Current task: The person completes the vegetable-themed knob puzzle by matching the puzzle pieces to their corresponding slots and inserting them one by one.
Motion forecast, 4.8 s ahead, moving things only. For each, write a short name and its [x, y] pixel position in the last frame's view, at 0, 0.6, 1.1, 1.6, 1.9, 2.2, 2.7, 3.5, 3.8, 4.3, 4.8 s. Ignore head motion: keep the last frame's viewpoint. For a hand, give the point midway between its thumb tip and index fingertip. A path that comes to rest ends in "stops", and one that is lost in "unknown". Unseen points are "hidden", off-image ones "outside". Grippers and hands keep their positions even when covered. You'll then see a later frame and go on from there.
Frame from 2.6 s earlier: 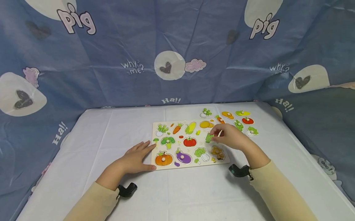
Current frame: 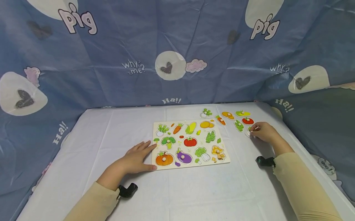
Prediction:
green and white cabbage puzzle piece: [251, 131] [247, 134] [243, 136] [237, 137] [231, 140] [224, 143] [214, 146] [204, 153] stops
right hand: [247, 133] [244, 135] [240, 137] [234, 139] [228, 142] [221, 144] [210, 149] [202, 154] [201, 155] stops

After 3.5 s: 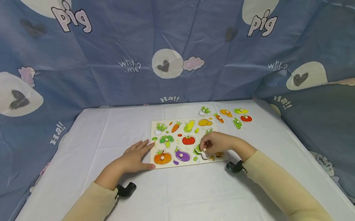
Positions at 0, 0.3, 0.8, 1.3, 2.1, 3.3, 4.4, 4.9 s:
right hand: [201, 152] [199, 153] [197, 155] [198, 154] [209, 144] [239, 125] [234, 121] [233, 123]

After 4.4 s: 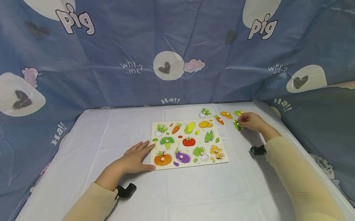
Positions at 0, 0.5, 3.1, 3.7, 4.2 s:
green pea pod puzzle piece: [237, 125] [237, 125] [215, 137] [210, 138] [209, 137]
right hand: [234, 123] [233, 125] [213, 135] [208, 136] [206, 136]

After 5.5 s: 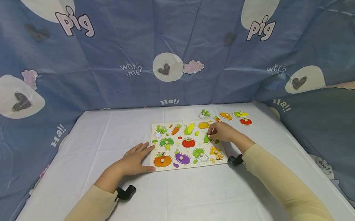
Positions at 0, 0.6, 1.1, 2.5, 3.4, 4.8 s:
red tomato puzzle piece: [246, 122] [246, 122] [246, 122] [245, 121] [245, 121] [240, 126]
right hand: [206, 137] [210, 135] [220, 130] [243, 121] [242, 121] [235, 125]

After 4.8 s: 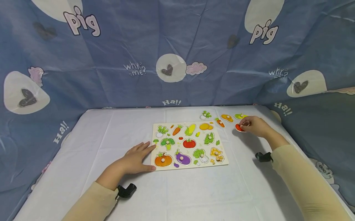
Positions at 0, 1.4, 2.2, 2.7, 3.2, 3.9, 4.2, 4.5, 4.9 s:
red tomato puzzle piece: [241, 128] [216, 134] [199, 138] [193, 142] [190, 144] stops
right hand: [236, 127] [212, 134] [195, 138] [189, 141] [185, 143] [184, 143] [184, 143] [184, 143] [187, 138]

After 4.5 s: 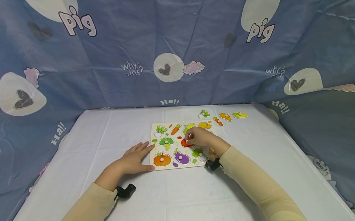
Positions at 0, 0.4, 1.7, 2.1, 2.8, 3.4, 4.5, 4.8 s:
right hand: [183, 143] [186, 138] [221, 124] [224, 120] [224, 116] [221, 117] [224, 119] [220, 120]

